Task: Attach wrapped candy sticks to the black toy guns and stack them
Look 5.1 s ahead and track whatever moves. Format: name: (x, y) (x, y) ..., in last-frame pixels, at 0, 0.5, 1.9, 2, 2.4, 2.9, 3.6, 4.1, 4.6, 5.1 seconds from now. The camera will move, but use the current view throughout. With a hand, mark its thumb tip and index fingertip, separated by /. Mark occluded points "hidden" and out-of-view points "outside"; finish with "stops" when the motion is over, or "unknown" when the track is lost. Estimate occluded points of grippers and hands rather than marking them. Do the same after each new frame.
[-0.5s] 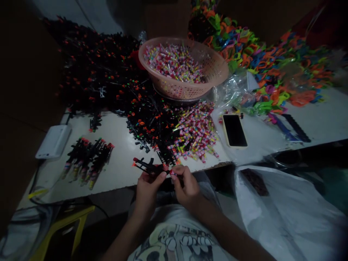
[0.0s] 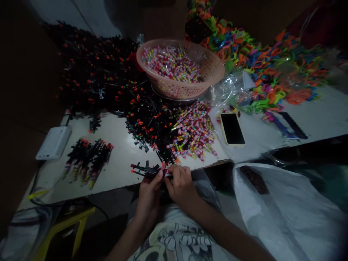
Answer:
black toy gun: (147, 170) (138, 166) hidden hidden hidden hidden hidden hidden hidden hidden
wrapped candy stick: (167, 173) (158, 176) hidden hidden hidden hidden hidden hidden hidden hidden
black toy gun: hidden hidden (155, 156) (155, 159) (155, 162) (152, 166) (150, 171) (103, 156) hidden hidden
wrapped candy stick: hidden hidden (177, 166) (177, 167) (178, 169) (174, 171) (169, 174) (140, 171) (108, 167) (108, 167)
black toy gun: hidden hidden hidden hidden hidden hidden (160, 156) (160, 156) (161, 158) (152, 158)
wrapped candy stick: hidden hidden hidden hidden hidden hidden hidden hidden (177, 159) (174, 168)
left hand: (163, 171)/(162, 167) (149, 167)/(144, 163) (165, 161)/(161, 156) (166, 164)/(162, 160) (169, 168)/(164, 162) (167, 171)/(163, 165) (165, 172)/(163, 168) (114, 162)/(110, 162) (156, 159)/(161, 149) (152, 161)/(155, 157)
right hand: (167, 176)/(167, 174) (169, 172)/(171, 166) (178, 167)/(174, 165) (177, 168)/(174, 166) (178, 171)/(177, 169) (176, 174)/(176, 172) (167, 177)/(169, 176) (170, 164)/(172, 154) (177, 165)/(175, 160) (175, 172)/(170, 166)

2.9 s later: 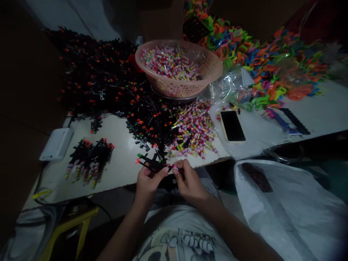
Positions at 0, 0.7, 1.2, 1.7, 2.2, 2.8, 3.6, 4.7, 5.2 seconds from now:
black toy gun: (152, 164) (151, 169) (104, 156) hidden hidden hidden hidden hidden hidden
wrapped candy stick: (174, 167) (168, 171) (140, 168) (106, 164) stops
black toy gun: hidden (161, 155) (161, 155) (161, 156) (152, 156) (151, 163) (151, 164) (86, 155) hidden
wrapped candy stick: hidden hidden hidden (178, 157) (174, 166) (173, 171) (171, 173) hidden hidden
left hand: (167, 168)/(163, 163) (165, 170)/(164, 166) (115, 161)/(112, 162) (156, 157)/(162, 147) (153, 159)/(155, 155) (164, 167)/(160, 160) (164, 167)/(160, 162) (101, 155)/(83, 147) (148, 153)/(147, 150)
right hand: (176, 171)/(176, 170) (167, 174)/(169, 174) (170, 162)/(172, 153) (177, 163)/(175, 159) (175, 169)/(171, 164) (175, 174)/(173, 171) (170, 177)/(170, 176) unknown

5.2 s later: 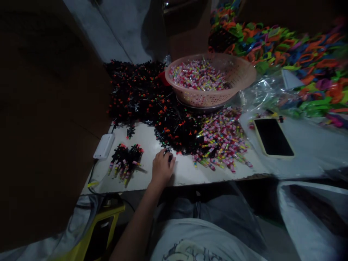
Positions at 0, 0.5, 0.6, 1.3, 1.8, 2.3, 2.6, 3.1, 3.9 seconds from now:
black toy gun: (169, 154) (161, 168) (161, 169) (173, 169) (174, 171) (173, 175) (171, 174) (121, 146) hidden
wrapped candy stick: hidden hidden hidden hidden hidden hidden hidden (198, 160) (194, 166)
left hand: (174, 159)/(173, 155) (160, 175)/(158, 167) (160, 176)/(161, 169) (185, 175)/(180, 169) (189, 178)/(184, 173) (187, 178)/(183, 174) (184, 175)/(182, 172) (126, 152)/(122, 147) (170, 147)/(171, 140)

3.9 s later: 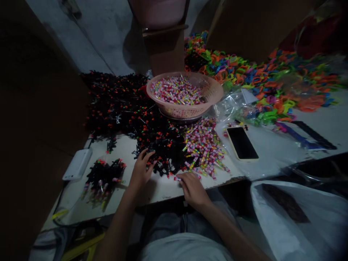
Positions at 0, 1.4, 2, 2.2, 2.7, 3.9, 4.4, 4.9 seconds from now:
bunch of black toy guns: (160, 154) (158, 166) (158, 166) (158, 166) (158, 166) hidden hidden hidden
wrapped candy stick: (178, 178) (188, 187) (187, 188) (184, 189) (183, 189) hidden hidden hidden
black toy gun: hidden hidden hidden hidden hidden (125, 162) (158, 174) (172, 182)
wrapped candy stick: hidden hidden hidden hidden hidden (181, 192) (178, 188) (190, 194)
left hand: (154, 161)/(155, 153) (174, 183)/(167, 172) (175, 191)/(167, 180) (174, 188)/(167, 178) (176, 184)/(173, 180) (130, 161)/(126, 157) (163, 176)/(150, 161) (177, 188)/(174, 178)
right hand: (181, 182)/(176, 178) (188, 189)/(185, 185) (187, 191)/(187, 190) (185, 194)/(181, 191) (181, 191)/(181, 192) (179, 196)/(178, 192) (179, 189)/(172, 179) (186, 193)/(183, 194)

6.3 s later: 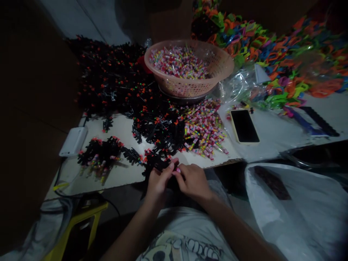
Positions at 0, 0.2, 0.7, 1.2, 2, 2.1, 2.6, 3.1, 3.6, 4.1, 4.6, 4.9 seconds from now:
black toy gun: (163, 167) (130, 147) hidden hidden hidden hidden hidden hidden hidden hidden hidden hidden
wrapped candy stick: (177, 170) (142, 166) hidden hidden hidden hidden hidden hidden hidden hidden hidden hidden
black toy gun: hidden hidden (131, 156) (131, 156) (140, 150) (146, 152) (158, 158) (159, 161) (159, 165) (156, 169) (158, 167) (150, 155)
wrapped candy stick: hidden hidden hidden hidden (193, 152) (192, 152) (178, 166) (180, 170) (181, 171) (180, 174) (177, 170) (169, 170)
stack of toy guns with candy: (101, 157) (101, 157) (96, 153) (95, 153) (98, 154) stops
left hand: (174, 164)/(175, 160) (141, 153)/(137, 151) (118, 156)/(111, 148) (116, 162)/(126, 148) (149, 161)/(141, 157) (156, 162)/(151, 157) (173, 166)/(168, 160) (174, 170)/(170, 165) (175, 171)/(170, 167) (175, 174)/(172, 169) (175, 168)/(173, 162) (165, 159)/(162, 157)
right hand: (173, 171)/(175, 172) (169, 171)/(172, 160) (148, 196)/(142, 186) (157, 177)/(153, 172) (194, 155)/(195, 153) (193, 156)/(195, 153) (182, 170)/(180, 168) (184, 174)/(180, 174) (184, 176)/(182, 176) (184, 179)/(182, 179) (177, 175)/(176, 171) (173, 171)/(175, 162)

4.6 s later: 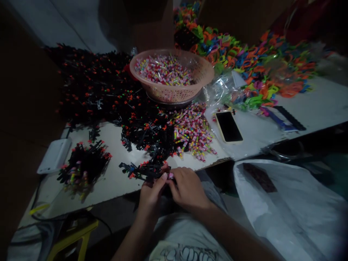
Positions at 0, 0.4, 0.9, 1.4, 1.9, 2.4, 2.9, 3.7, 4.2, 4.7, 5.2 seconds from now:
black toy gun: (149, 175) (140, 164) (81, 163) hidden hidden hidden hidden hidden hidden hidden hidden
wrapped candy stick: (170, 175) (161, 177) hidden hidden hidden hidden hidden hidden hidden hidden hidden
black toy gun: hidden hidden (154, 167) (156, 168) (154, 170) (152, 175) (151, 174) (154, 173) (155, 172) (155, 173) (78, 156)
wrapped candy stick: hidden hidden (184, 157) (186, 160) (174, 169) (177, 171) (175, 175) (176, 173) (176, 174) (175, 179) hidden
left hand: (166, 174)/(165, 168) (155, 166)/(153, 164) (95, 167)/(84, 162) (154, 168)/(155, 163) (158, 170)/(152, 165) (167, 175)/(162, 169) (167, 177)/(163, 173) (170, 176)/(166, 171) (169, 173)/(166, 173) (169, 177)/(166, 176) (90, 159)/(82, 156)
right hand: (169, 181)/(169, 177) (164, 178)/(167, 167) (187, 159)/(184, 155) (182, 159)/(184, 159) (172, 170)/(170, 170) (177, 172)/(174, 172) (175, 178)/(171, 176) (172, 180)/(176, 175) (171, 179)/(176, 174) (171, 182)/(177, 183) (182, 154)/(182, 149)

